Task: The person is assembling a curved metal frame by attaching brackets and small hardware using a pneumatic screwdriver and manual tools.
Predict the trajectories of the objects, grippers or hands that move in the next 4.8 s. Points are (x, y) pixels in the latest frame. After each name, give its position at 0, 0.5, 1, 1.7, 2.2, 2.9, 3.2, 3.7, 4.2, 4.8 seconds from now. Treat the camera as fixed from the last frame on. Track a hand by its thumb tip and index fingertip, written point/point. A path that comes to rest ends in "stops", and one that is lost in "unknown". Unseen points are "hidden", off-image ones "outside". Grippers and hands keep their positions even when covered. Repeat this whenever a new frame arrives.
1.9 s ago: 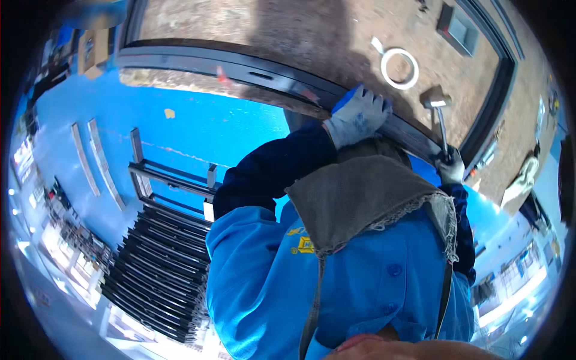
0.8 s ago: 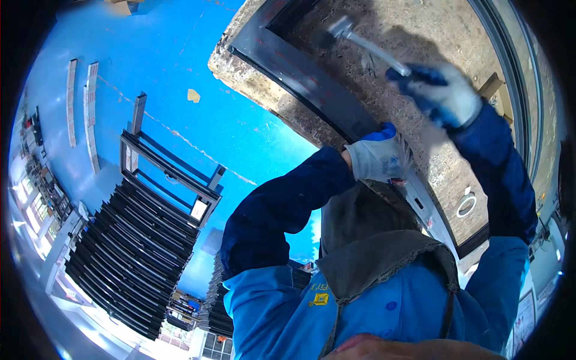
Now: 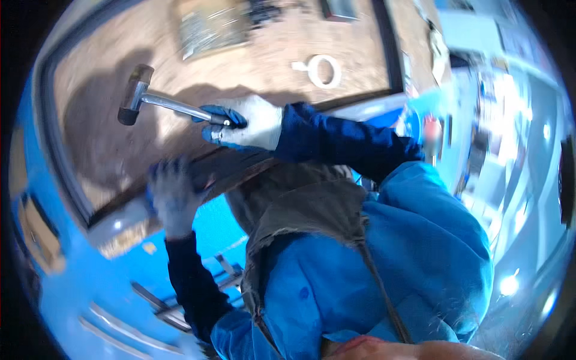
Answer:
metal hammer with black grip: (171, 104) (409, 122) (227, 167) (362, 103) (429, 144) (428, 128) (403, 141) (406, 124) (420, 108) (421, 111)
curved dark metal frame: (261, 155) (263, 145) (244, 154) (303, 134) (364, 113) (387, 112) (393, 118) (381, 115) (377, 112) (363, 117)
left hand: (208, 177)/(184, 159) (138, 182)/(130, 161) (138, 185)/(129, 160) (283, 161)/(274, 121) (363, 118)/(365, 92) (384, 120)/(392, 87) (386, 115)/(406, 94) (389, 106)/(410, 95) (391, 110)/(410, 87) (392, 109)/(410, 89)
right hand: (210, 139)/(207, 121) (398, 144)/(398, 137) (275, 168)/(252, 146) (347, 144)/(343, 128) (419, 160)/(409, 155) (412, 139)/(405, 134) (384, 146)/(378, 145) (391, 134)/(381, 132) (409, 128)/(401, 123) (409, 129)/(401, 122)

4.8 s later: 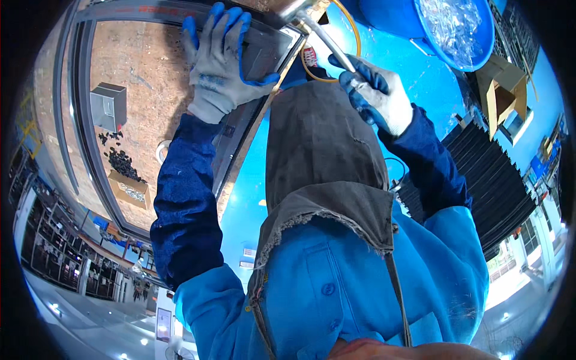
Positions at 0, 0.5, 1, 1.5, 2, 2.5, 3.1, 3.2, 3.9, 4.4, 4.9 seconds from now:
metal hammer with black grip: (324, 38) (332, 100) (378, 12) outside hidden hidden hidden hidden hidden hidden hidden
curved dark metal frame: (227, 162) (221, 158) (261, 75) (217, 178) (232, 168) (248, 143) (212, 145) stops
left hand: (282, 74)/(258, 13) (272, 68)/(273, 19) (270, 70)/(216, 44) (277, 77)/(240, 56) (233, 161)/(205, 161) (212, 170)/(192, 170) (218, 232)/(211, 223) (232, 247)/(224, 232) (260, 273)/(253, 270) (225, 277)/(223, 274) (173, 273)/(170, 268)
right hand: (352, 79)/(337, 63) (328, 123)/(316, 112) (407, 56)/(389, 44) outside unknown

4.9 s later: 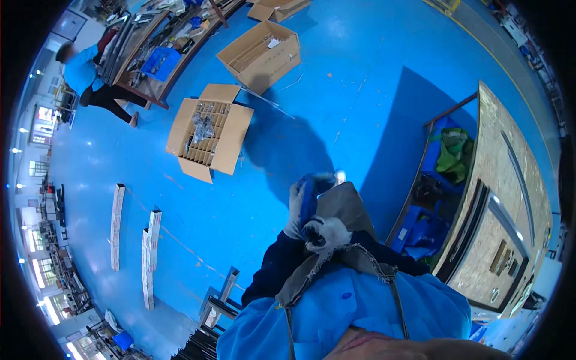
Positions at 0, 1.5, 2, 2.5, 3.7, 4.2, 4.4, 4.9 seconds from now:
black window handle with metal fork: hidden hidden hidden hidden hidden hidden (304, 52) (300, 31)
clear plastic bag: hidden hidden hidden hidden hidden hidden (303, 54) (297, 35)
plastic-wrapped hardware part: hidden hidden hidden hidden hidden hidden (295, 49) (278, 22)
left hand: (312, 179)/(324, 172) outside outside (303, 19)/(305, 23) (305, 65)/(303, 66) (303, 62)/(299, 62) (301, 56)/(302, 56) (309, 25)/(306, 35)
right hand: (308, 243)/(306, 230) outside outside (281, 39)/(283, 40) (294, 58)/(290, 61) (293, 61)/(291, 63) (294, 50)/(291, 53) (279, 16)/(278, 20)

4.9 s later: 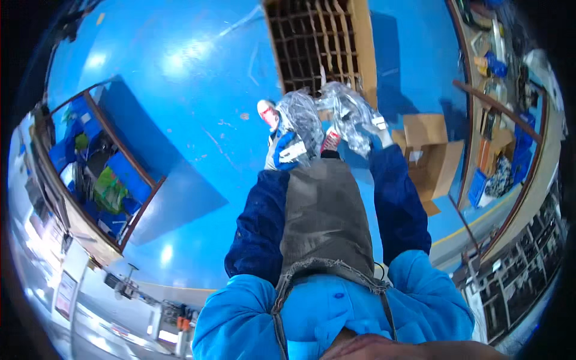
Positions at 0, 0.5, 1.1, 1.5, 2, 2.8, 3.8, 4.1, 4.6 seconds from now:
black window handle with metal fork: (301, 130) (141, 171) (62, 158) (34, 141) hidden (30, 138) (47, 200) (59, 209) (65, 216)
clear plastic bag: (299, 119) (130, 160) (59, 156) (33, 138) hidden (30, 140) (48, 201) (60, 211) (65, 217)
plastic-wrapped hardware part: (349, 115) (128, 153) (40, 131) hidden hidden hidden (44, 198) (57, 211) (63, 220)
left hand: (293, 151)/(287, 131) (133, 186)/(135, 167) (64, 168)/(62, 155) (36, 152)/(33, 141) unknown
right hand: (358, 130)/(355, 121) (166, 156)/(159, 128) (49, 117)/(54, 113) (38, 93)/(39, 94) unknown

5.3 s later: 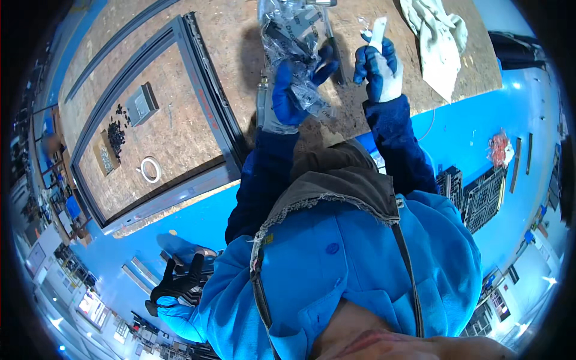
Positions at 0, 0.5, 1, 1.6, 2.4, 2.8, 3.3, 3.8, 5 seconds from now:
black window handle with metal fork: (301, 67) (268, 39) (353, 108) (337, 87) (294, 96) (299, 80) (305, 89) (347, 121) (394, 187)
clear plastic bag: (301, 72) (284, 39) (355, 87) (339, 74) (297, 92) (304, 71) (301, 74) (336, 122) (399, 199)
small knife with white handle: (378, 34) (389, 36) (439, 35) hidden hidden (380, 54) stops
left hand: (282, 62)/(305, 41) (254, 79)/(291, 36) (314, 81)/(359, 80) (322, 74)/(319, 70) (284, 95)/(290, 92) (274, 95)/(276, 71) (282, 90)/(279, 79) (313, 109)/(310, 90) (407, 216)/(390, 192)
right hand: (367, 50)/(359, 40) (370, 46)/(361, 33) (393, 29)/(392, 18) (378, 80)/(368, 59) (398, 71)/(403, 69) (384, 61)/(383, 45) (338, 53)/(345, 22) (333, 44)/(322, 34) (384, 204)/(395, 190)

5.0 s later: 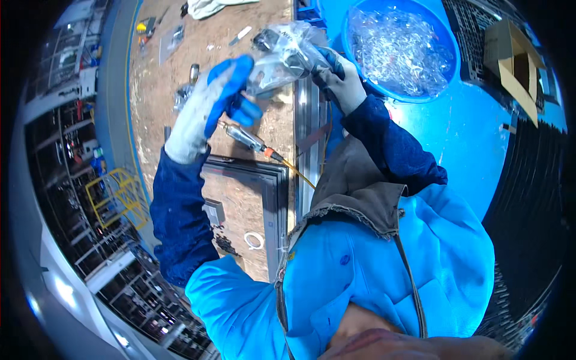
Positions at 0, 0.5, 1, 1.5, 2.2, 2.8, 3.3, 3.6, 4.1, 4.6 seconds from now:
black window handle with metal fork: (292, 56) (354, 21) (389, 12) (427, 20) (446, 49) (336, 145) (260, 233) (248, 247) (224, 244) (227, 271)
clear plastic bag: (284, 56) (364, 8) outside outside hidden hidden hidden hidden hidden hidden
left hand: (241, 65)/(254, 72) (373, 6)/(355, 31) unknown
right hand: (312, 68)/(308, 52) (384, 38)/(373, 25) (406, 32)/(396, 26) (439, 44)/(434, 44) (456, 64)/(446, 61) (354, 155)/(333, 127) (276, 248)/(264, 238) (263, 259)/(235, 256) (231, 255)/(230, 250) (226, 276)/(235, 280)

